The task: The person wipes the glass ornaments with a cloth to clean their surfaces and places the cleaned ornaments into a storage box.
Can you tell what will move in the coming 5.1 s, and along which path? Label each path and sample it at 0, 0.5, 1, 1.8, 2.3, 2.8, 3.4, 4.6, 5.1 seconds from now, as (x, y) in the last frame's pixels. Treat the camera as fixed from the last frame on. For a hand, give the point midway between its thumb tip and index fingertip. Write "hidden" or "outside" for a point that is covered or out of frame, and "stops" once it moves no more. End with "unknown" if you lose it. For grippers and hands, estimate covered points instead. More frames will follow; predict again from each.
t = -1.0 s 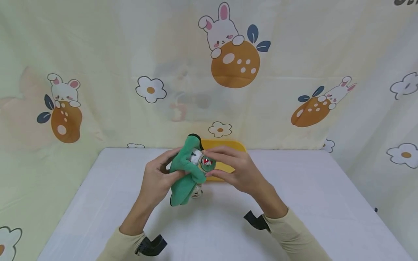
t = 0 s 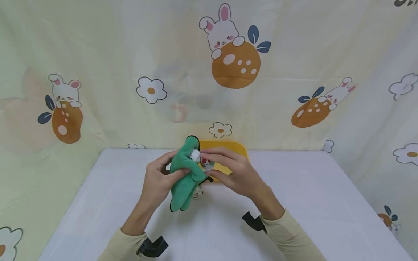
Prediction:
right hand: (212, 166) (213, 161) (212, 163) (212, 167) (210, 165) (211, 158) (211, 158) (209, 159) (210, 154)

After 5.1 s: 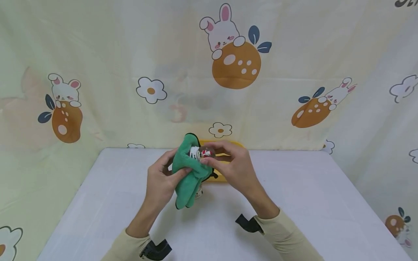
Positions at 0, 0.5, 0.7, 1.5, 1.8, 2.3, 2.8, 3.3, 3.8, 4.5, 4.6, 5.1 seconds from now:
green cloth with black trim: (189, 172) (186, 171) (187, 173) (189, 180) (189, 182) (180, 182) (168, 181) (156, 182) (145, 185) (148, 181) (150, 181) (158, 178)
snow globe with red Santa figure: (202, 154) (201, 156) (201, 157) (202, 162) (203, 163) (216, 160) (225, 156) (227, 157) (230, 160) stops
left hand: (195, 157) (194, 157) (195, 157) (196, 161) (196, 163) (188, 165) (177, 164) (165, 165) (155, 167) (157, 165) (158, 165) (166, 163)
right hand: (210, 154) (210, 158) (210, 160) (209, 164) (211, 165) (222, 157) (231, 153) (234, 154) (235, 156) (212, 171) (208, 176) (201, 187)

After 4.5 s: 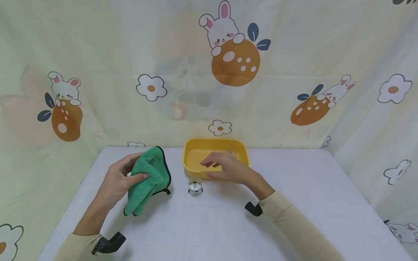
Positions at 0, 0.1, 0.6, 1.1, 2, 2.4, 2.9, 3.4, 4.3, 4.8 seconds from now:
green cloth with black trim: (148, 179) (150, 178) (158, 176) (166, 173) (184, 166) (190, 167) (193, 167) (193, 169) (191, 161) (192, 165)
snow globe with white figure: (195, 187) (195, 187) (194, 188) (199, 191) (219, 165) (215, 160) (212, 156) (210, 152) (218, 151) (210, 152)
left hand: (157, 163) (158, 162) (166, 161) (172, 160) (188, 154) (195, 155) (199, 155) (200, 155) (196, 150) (198, 150)
right hand: (212, 169) (208, 173) (201, 185) (206, 188) (225, 163) (225, 160) (224, 157) (219, 151) (220, 149) (218, 155)

